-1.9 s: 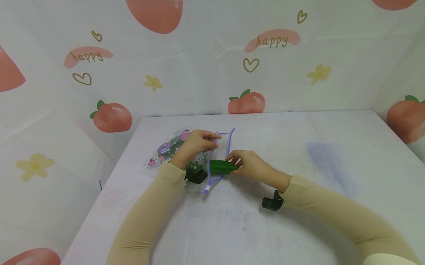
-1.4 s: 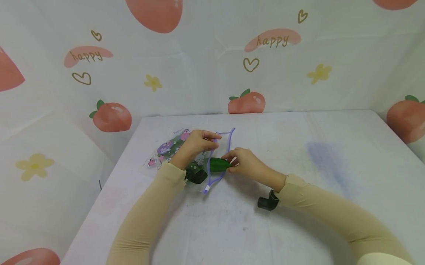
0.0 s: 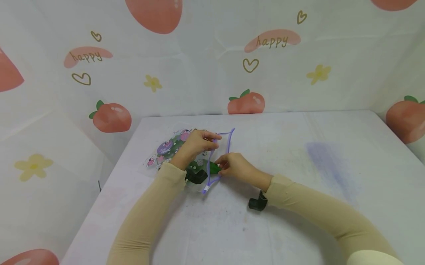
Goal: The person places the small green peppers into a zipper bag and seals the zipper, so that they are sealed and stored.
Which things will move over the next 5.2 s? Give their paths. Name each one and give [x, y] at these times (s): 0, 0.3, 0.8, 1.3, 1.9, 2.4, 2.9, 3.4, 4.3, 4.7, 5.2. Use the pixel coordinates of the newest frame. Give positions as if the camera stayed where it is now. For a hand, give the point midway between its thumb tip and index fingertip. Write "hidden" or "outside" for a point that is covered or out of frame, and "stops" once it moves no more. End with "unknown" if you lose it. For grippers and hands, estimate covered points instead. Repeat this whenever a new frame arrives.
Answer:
small green pepper: [202, 166] [200, 167] [199, 167] [199, 168] [199, 167] [199, 167] [199, 167] [199, 167] [203, 165] [207, 161] [208, 159]
left hand: [218, 142] [218, 142] [218, 142] [218, 142] [218, 142] [218, 142] [219, 142] [219, 142] [215, 141] [212, 155] [216, 194]
right hand: [216, 170] [215, 172] [215, 174] [214, 169] [222, 159] [223, 163] [218, 188] [209, 192] [213, 186] [220, 181] [224, 179]

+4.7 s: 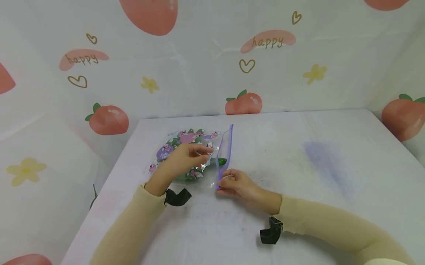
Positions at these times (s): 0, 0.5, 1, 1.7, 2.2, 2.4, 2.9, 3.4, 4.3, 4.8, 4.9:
left hand: [209, 156] [214, 194] [220, 191] [218, 185] [218, 184] [218, 183] [217, 184] [217, 185] [223, 191] stops
right hand: [218, 182] [222, 179] [222, 179] [223, 182] [221, 181] [222, 178] [223, 169] [226, 156] [233, 137] [234, 131] [235, 131]

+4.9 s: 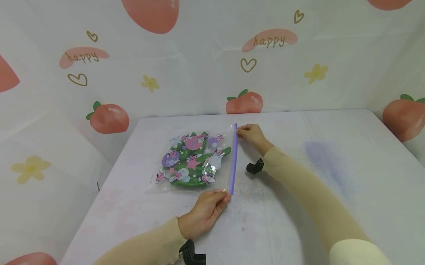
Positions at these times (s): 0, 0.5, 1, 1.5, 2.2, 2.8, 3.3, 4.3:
clear cartoon-print zipper bag: [198, 159] [198, 160] [198, 161] [203, 161] [218, 160] [227, 158] [236, 158] [242, 158]
small green pepper: [211, 156] [210, 157] [211, 159] [215, 159] [231, 157] [240, 155] [248, 155] [254, 155]
left hand: [227, 194] [228, 195] [236, 203] [200, 157] [183, 142] [180, 142] [182, 147] [182, 149]
right hand: [236, 131] [236, 132] [234, 137] [239, 138] [255, 134] [264, 135] [271, 135] [277, 136]

